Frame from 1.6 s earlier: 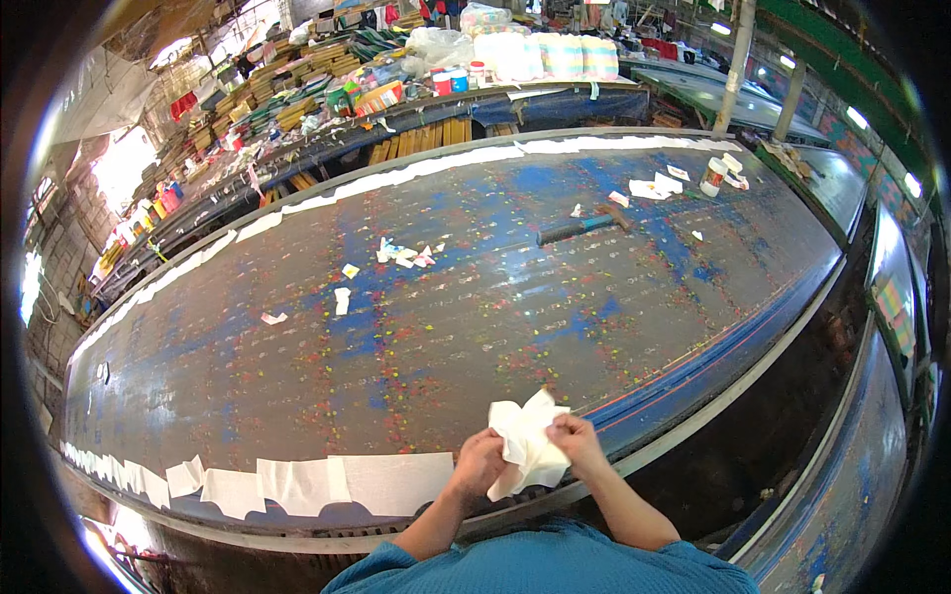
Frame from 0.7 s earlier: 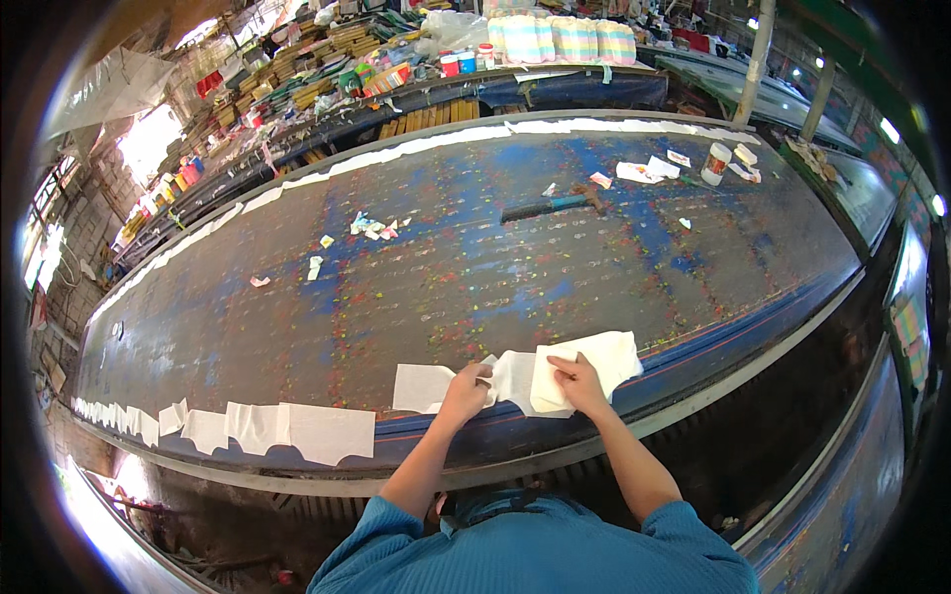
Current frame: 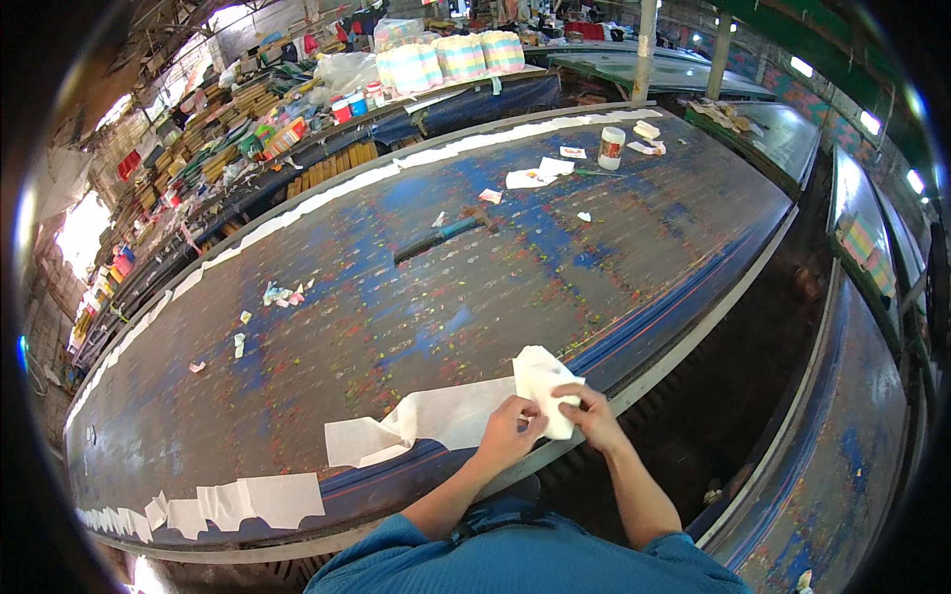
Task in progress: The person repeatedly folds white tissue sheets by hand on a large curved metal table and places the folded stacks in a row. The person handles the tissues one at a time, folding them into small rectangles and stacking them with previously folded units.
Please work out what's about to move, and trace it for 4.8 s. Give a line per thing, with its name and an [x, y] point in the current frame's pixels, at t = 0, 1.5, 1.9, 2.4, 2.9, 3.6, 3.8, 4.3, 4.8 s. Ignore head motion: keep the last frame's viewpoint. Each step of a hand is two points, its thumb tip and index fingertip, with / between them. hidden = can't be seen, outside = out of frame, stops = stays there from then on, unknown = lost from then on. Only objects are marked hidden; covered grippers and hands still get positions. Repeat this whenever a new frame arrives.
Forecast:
stack of white fabric pieces: [545, 386] [570, 371] [577, 362] [703, 241] [656, 296] [720, 277] stops
white fabric piece: hidden [585, 348] [583, 340] [515, 327] [554, 351] [565, 350] stops
white fabric piece: hidden hidden hidden hidden [639, 305] [671, 280] stops
left hand: [548, 418]/[535, 411] [584, 358]/[586, 359] [582, 342]/[583, 342] [527, 305]/[517, 303] [612, 312]/[603, 313] [701, 289]/[696, 291] [716, 287]/[704, 288] [705, 287]/[698, 290] [698, 281]/[698, 285]
right hand: [561, 409]/[554, 397] [592, 357]/[593, 349] [600, 344]/[596, 340] [697, 242]/[702, 239] [645, 300]/[641, 299] [703, 283]/[698, 281] [707, 287]/[700, 281] [717, 276]/[710, 261] [707, 275]/[705, 273]

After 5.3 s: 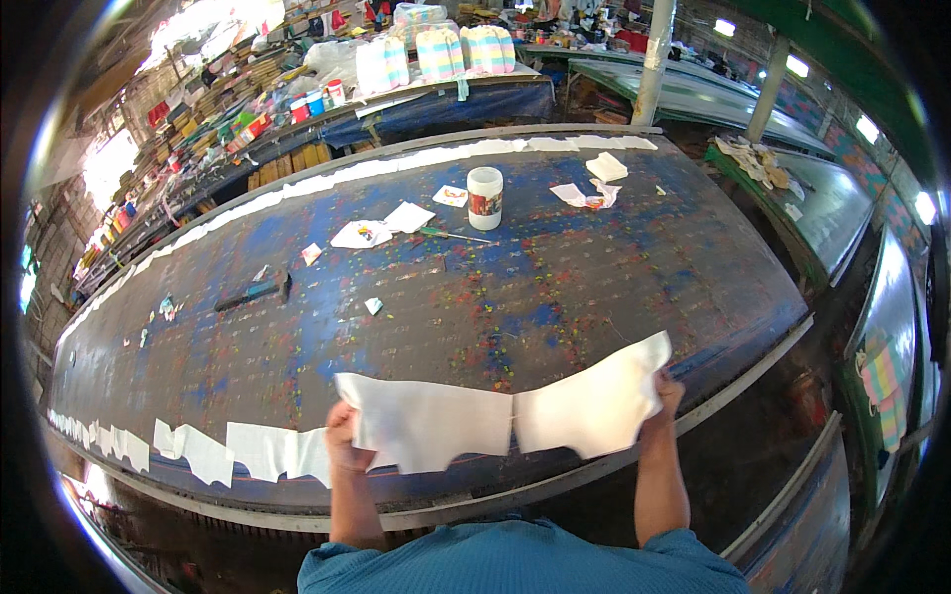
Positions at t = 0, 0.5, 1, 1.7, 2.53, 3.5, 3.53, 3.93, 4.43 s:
stack of white fabric pieces: [594, 401] [590, 386] [655, 362] [683, 366] [685, 368] [752, 318] [758, 313] [726, 331] [772, 317]
white fabric piece: [423, 420] [441, 425] [464, 430] stops
white fabric piece: hidden [521, 412] [578, 397] stops
white fabric piece: hidden hidden hidden hidden [653, 375] [650, 353] [646, 351] [624, 366] [625, 371]
white fabric piece: hidden hidden hidden hidden hidden hidden hidden [699, 332] [720, 327]
left hand: [355, 422]/[368, 399] [492, 436]/[500, 416] [528, 425]/[538, 415] [662, 389]/[653, 385] [673, 384]/[671, 383] [665, 338]/[658, 329] [667, 334]/[661, 326] [689, 345]/[677, 342] [702, 347]/[697, 348]
right hand: [647, 375]/[640, 359] [528, 406]/[525, 398] [690, 341]/[686, 333] [661, 376]/[651, 368] [675, 378]/[672, 372] [781, 299]/[770, 295] [783, 297]/[773, 293] [700, 340]/[696, 333] [793, 312]/[789, 306]

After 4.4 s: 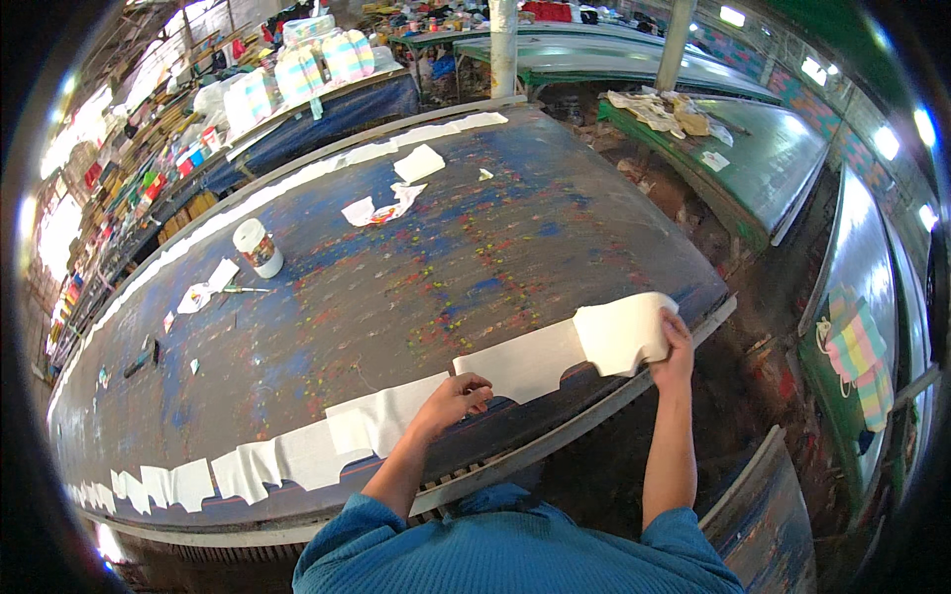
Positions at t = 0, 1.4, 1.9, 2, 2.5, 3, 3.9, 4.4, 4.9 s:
stack of white fabric pieces: [624, 333] [620, 342] [646, 309] [666, 303] [741, 294] [793, 331] [829, 381] [830, 436] [790, 542]
white fabric piece: hidden [579, 344] [575, 326] [566, 322] [572, 310] [572, 310] hidden hidden hidden
left hand: [487, 390]/[489, 388] [587, 330]/[587, 343] [562, 298]/[573, 296] [542, 287]/[555, 279] [656, 277]/[645, 280] [771, 320]/[766, 319] [820, 360]/[818, 360] [828, 406]/[826, 407] [817, 455]/[813, 456]
right hand: [663, 321]/[657, 311] [602, 340]/[598, 327] [667, 286]/[654, 283] [699, 274]/[681, 270] [765, 286]/[748, 277] [807, 333]/[797, 319] [838, 395]/[835, 380] [832, 455]/[837, 448] [795, 550]/[790, 569]

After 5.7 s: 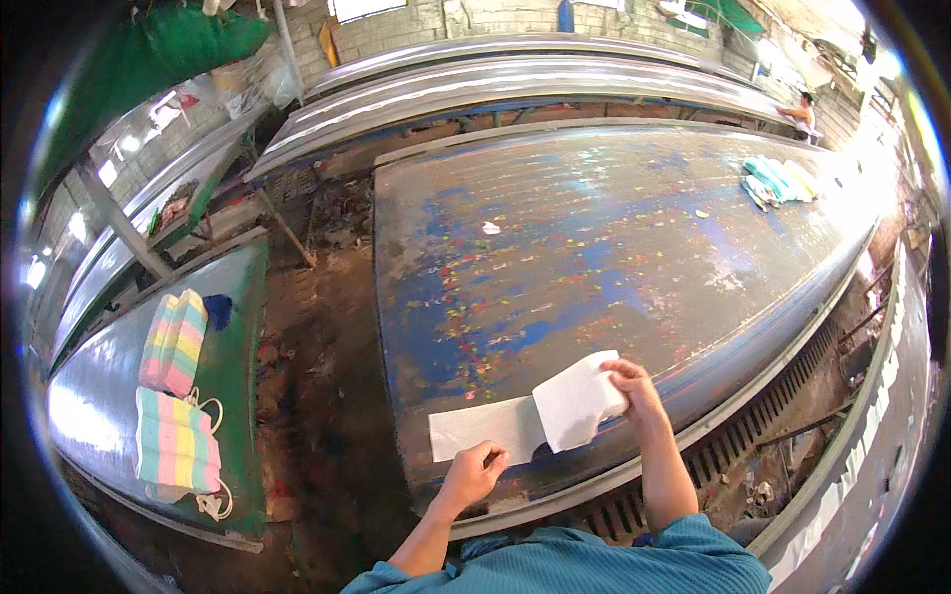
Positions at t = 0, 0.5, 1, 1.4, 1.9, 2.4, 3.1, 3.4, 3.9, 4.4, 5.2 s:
stack of white fabric pieces: [580, 401] [674, 380] [664, 383] [666, 382] [667, 384] [665, 384] [705, 343] [780, 304] [724, 343] [802, 294] [785, 317]
white fabric piece: hidden hidden hidden hidden [627, 386] [620, 386] [623, 375] [571, 370] [608, 377] [625, 374] [625, 374]
white fabric piece: hidden hidden hidden hidden hidden hidden hidden hidden [677, 360] [699, 353] [699, 353]
left hand: [505, 457]/[503, 457] [595, 440]/[593, 441] [638, 414]/[626, 409] [641, 406]/[623, 407] [631, 398]/[633, 400] [628, 389]/[631, 387] [591, 370]/[580, 360] [584, 349]/[574, 346] [651, 350]/[640, 333] [730, 339]/[725, 327] [778, 331]/[772, 328]
right hand: [610, 375]/[603, 367] [641, 384]/[634, 374] [635, 404]/[628, 394] [650, 389]/[632, 382] [638, 404]/[634, 399] [637, 398]/[636, 393] [739, 319]/[718, 313] [792, 299]/[777, 289] [706, 346]/[697, 337] [808, 287]/[804, 280] [788, 327]/[780, 305]

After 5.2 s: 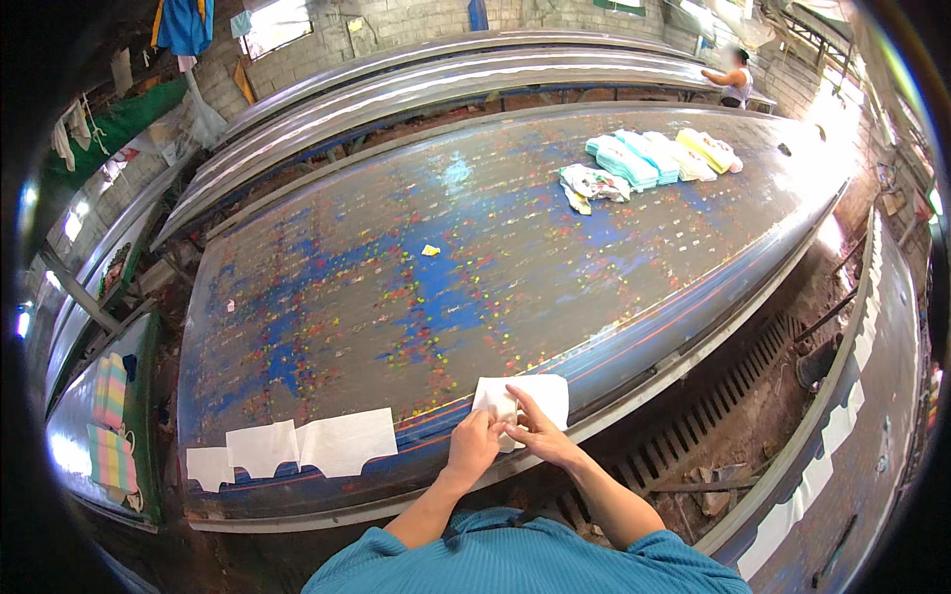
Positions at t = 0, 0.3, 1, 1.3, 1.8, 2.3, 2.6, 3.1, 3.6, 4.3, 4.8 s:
stack of white fabric pieces: [522, 405] [521, 405] [522, 408] [567, 382] [603, 339] [611, 334] [707, 276] [672, 302] [675, 309] [679, 305] [713, 273]
white fabric piece: hidden hidden [485, 435] [443, 406] [430, 409] [438, 424] stops
left hand: [502, 426]/[491, 421] [491, 415]/[498, 418] [476, 422]/[474, 432] [381, 397]/[392, 384] [455, 384]/[454, 389] [507, 364]/[499, 368] [560, 353]/[554, 356] [656, 328]/[646, 329] [652, 320]/[649, 327] [666, 324]/[664, 321] [640, 302]/[634, 299]
right hand: [507, 427]/[510, 387] [518, 420]/[522, 388] [492, 429]/[492, 426] [608, 355]/[594, 350] [563, 353]/[560, 350] [631, 315]/[623, 310] [721, 268]/[709, 257] [650, 315]/[637, 307] [667, 304]/[654, 283] [680, 322]/[672, 315] [726, 251]/[713, 250]

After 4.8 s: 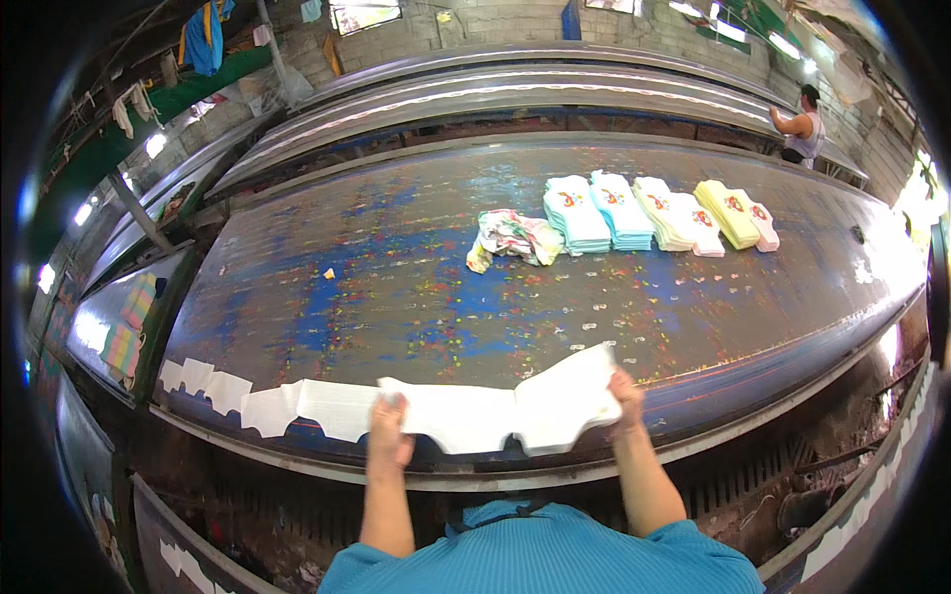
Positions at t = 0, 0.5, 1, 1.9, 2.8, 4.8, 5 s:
stack of white fabric pieces: [568, 401] [627, 398] [663, 402] [700, 399] [764, 366] [820, 330] [811, 346]
white fabric piece: [450, 416] [426, 395] [439, 412] stops
white fabric piece: hidden [574, 387] [568, 408] stops
white fabric piece: hidden hidden hidden hidden [699, 362] [674, 389] [674, 389]
left hand: [405, 395]/[407, 389] [475, 387]/[467, 384] [535, 405]/[534, 405] [686, 412]/[670, 407] [665, 344]/[671, 343] [713, 380]/[707, 382] [762, 365]/[756, 367]
right hand: [607, 377]/[592, 368] [583, 396]/[579, 388] [699, 399]/[699, 383] [692, 399]/[681, 383] [792, 347]/[789, 335] [835, 316]/[825, 297] [809, 341]/[801, 323]

